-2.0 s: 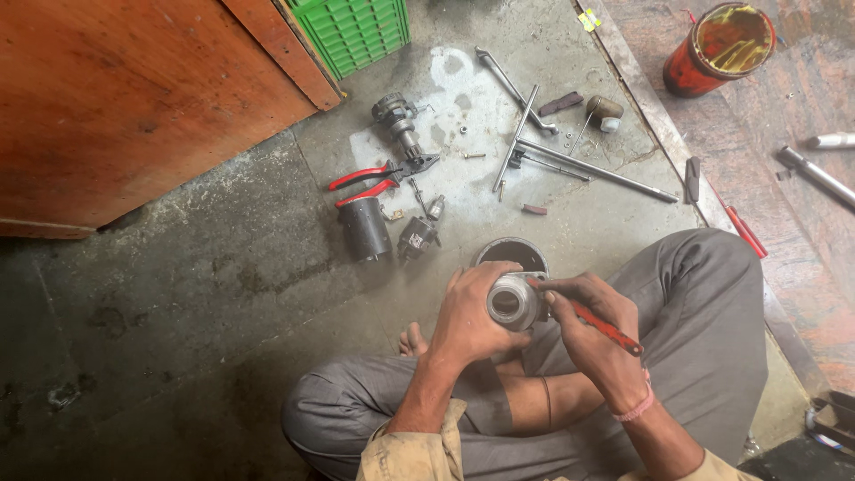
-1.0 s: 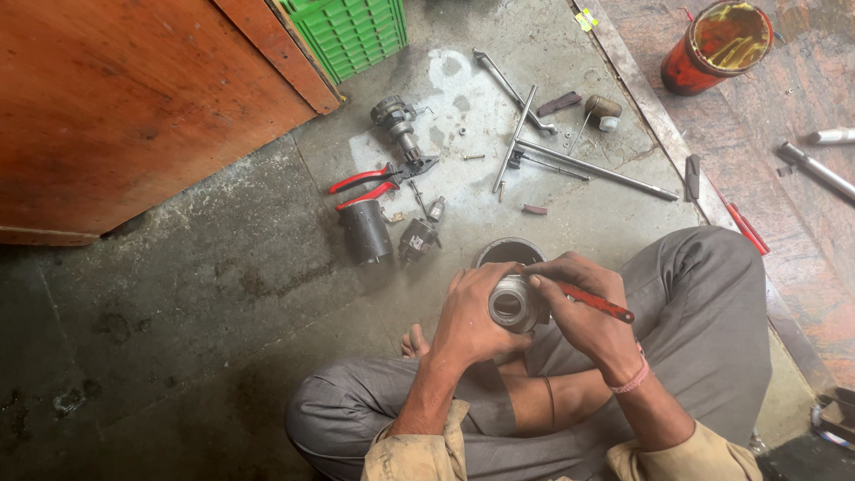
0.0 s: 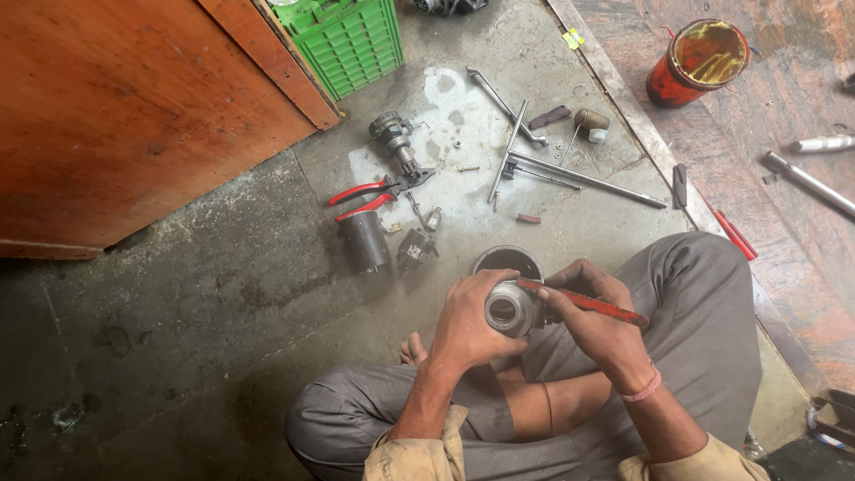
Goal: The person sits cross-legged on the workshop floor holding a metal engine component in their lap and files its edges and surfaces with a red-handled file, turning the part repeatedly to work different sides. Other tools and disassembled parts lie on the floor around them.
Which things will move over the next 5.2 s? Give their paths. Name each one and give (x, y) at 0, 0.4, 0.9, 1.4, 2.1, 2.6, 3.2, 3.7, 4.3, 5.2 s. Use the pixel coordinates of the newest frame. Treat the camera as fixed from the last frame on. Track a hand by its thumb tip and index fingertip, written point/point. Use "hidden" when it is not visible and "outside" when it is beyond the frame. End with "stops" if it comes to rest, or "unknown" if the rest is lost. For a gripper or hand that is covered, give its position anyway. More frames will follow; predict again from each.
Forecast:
metal starter motor housing: (512, 309) (512, 308) (512, 308) (517, 304) (512, 281) (518, 284) (531, 296) (529, 284) (540, 277) (545, 273)
red hacksaw blade: (584, 302) (581, 306) (575, 306) (627, 313) (616, 314) (602, 320) (615, 278) (593, 264) (631, 245) (601, 200)
left hand: (522, 342)/(515, 275) (522, 342)/(515, 277) (525, 343)/(517, 277) (524, 333)/(491, 274) (472, 262)/(500, 286) (484, 264)/(510, 299) (498, 273)/(516, 308) (512, 281)/(494, 267) (556, 319)/(536, 238) (550, 290)/(549, 240)
right hand: (547, 292)/(550, 289) (546, 293)/(551, 293) (542, 290)/(549, 289) (588, 294)/(594, 282) (594, 288)/(569, 282) (577, 288)/(544, 284) (614, 252)/(577, 244) (588, 237)/(564, 239) (607, 228)/(597, 213) (568, 252)/(569, 242)

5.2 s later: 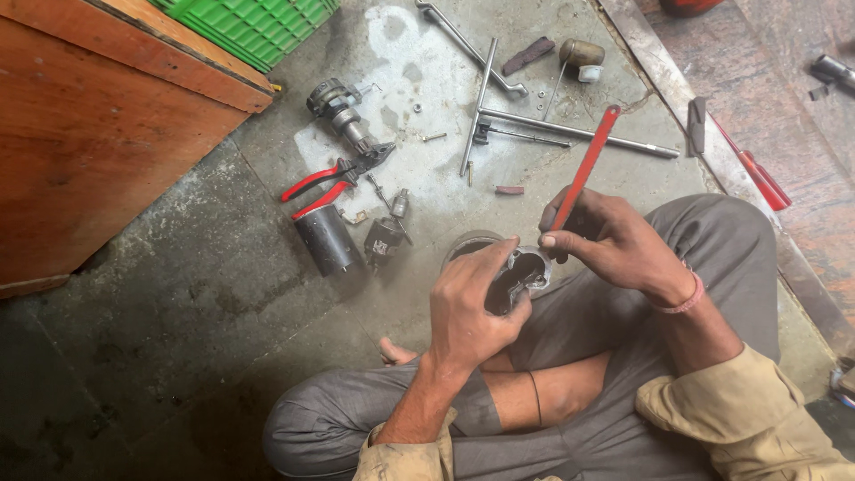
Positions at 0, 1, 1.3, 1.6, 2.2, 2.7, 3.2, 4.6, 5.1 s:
red hacksaw blade: (581, 176) (586, 192) (599, 198) (610, 194) (598, 184) (582, 178) (553, 185) (555, 175) (569, 182)
right hand: (544, 244)/(546, 228) (543, 259)/(550, 245) (549, 263)/(559, 250) (556, 257)/(567, 251) (554, 247)/(565, 237) (548, 247)/(553, 236) (543, 257)/(551, 244) (544, 234)/(552, 229) (550, 247)/(560, 242)

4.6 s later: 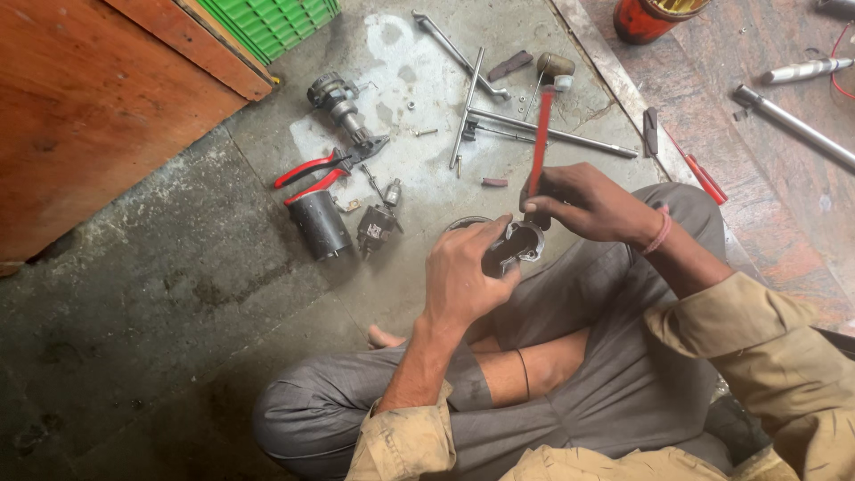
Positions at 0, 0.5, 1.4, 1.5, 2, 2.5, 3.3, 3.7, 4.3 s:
red hacksaw blade: (538, 154) (551, 159) (582, 171) (589, 178) (583, 191) (588, 188) (591, 196) (587, 196) (597, 227)
right hand: (530, 205)/(535, 204) (535, 217)/(542, 215) (551, 219)/(549, 215) (551, 220)/(549, 214) (549, 234)/(548, 230) (550, 231)/(553, 215) (548, 238)/(551, 227) (544, 240)/(549, 230) (547, 245)/(556, 240)

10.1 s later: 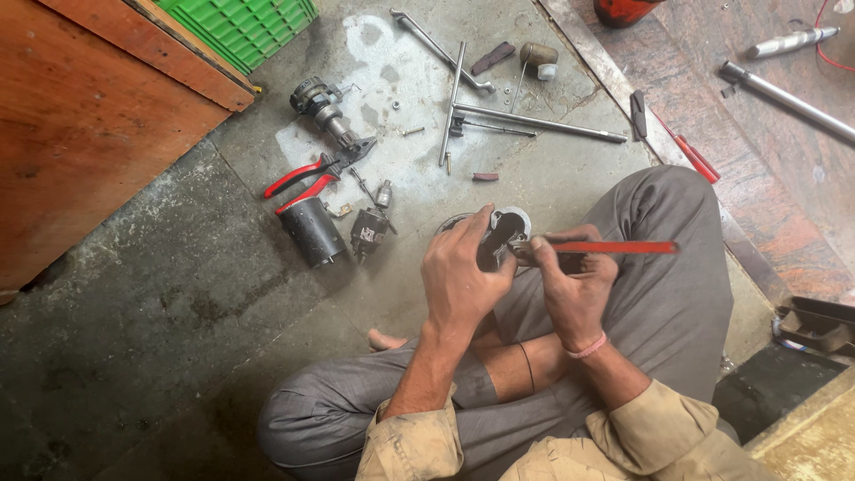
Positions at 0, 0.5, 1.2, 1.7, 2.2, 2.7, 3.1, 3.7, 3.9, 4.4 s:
red hacksaw blade: (596, 247) (595, 249) (601, 254) (598, 254) (581, 254) (603, 201) (548, 161) (543, 159) (545, 151) (549, 153)
right hand: (537, 242)/(545, 241) (538, 239)/(547, 242) (543, 241)/(553, 244) (540, 240)/(549, 243) (526, 247)/(533, 247) (535, 221)/(540, 220) (505, 209)/(514, 210) (505, 210)/(517, 209) (503, 205)/(513, 206) (506, 206)/(520, 210)

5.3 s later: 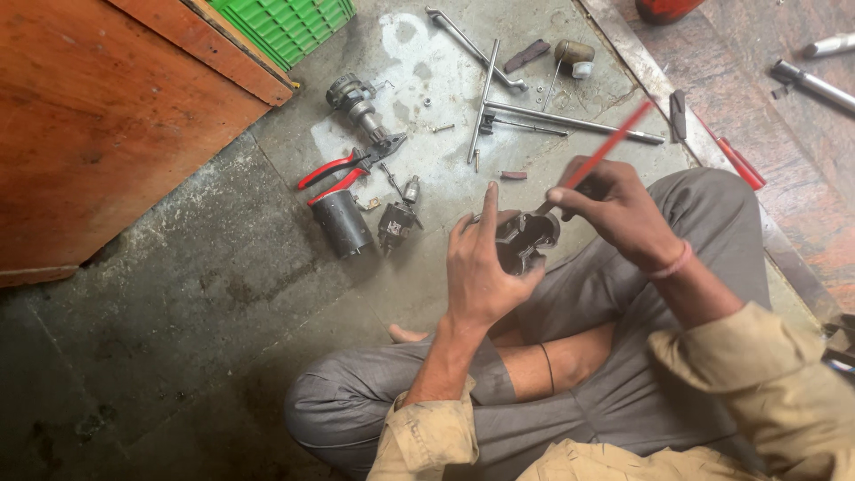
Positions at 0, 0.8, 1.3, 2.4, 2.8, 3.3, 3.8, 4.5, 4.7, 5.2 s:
metal starter motor housing: (524, 240) (525, 243) (524, 245) (522, 247) (522, 250) (514, 255) stops
red hacksaw blade: (598, 155) (589, 260) (586, 243) (581, 251) (660, 254) (598, 242) (594, 248) (600, 247) (593, 251) (590, 258)
left hand: (538, 260)/(492, 181) (528, 284)/(487, 183) (523, 279)/(483, 185) (525, 281)/(481, 188) (523, 298)/(489, 193) (511, 295)/(504, 219) (509, 299)/(508, 232) stops
right hand: (548, 199)/(553, 202) (536, 262)/(538, 255) (540, 249)/(548, 247) (542, 254)/(557, 249) (600, 263)/(601, 263) (553, 255)/(558, 265) (548, 257)/(564, 269) (550, 259)/(553, 264) (546, 260)/(550, 268) (541, 262)/(545, 264)

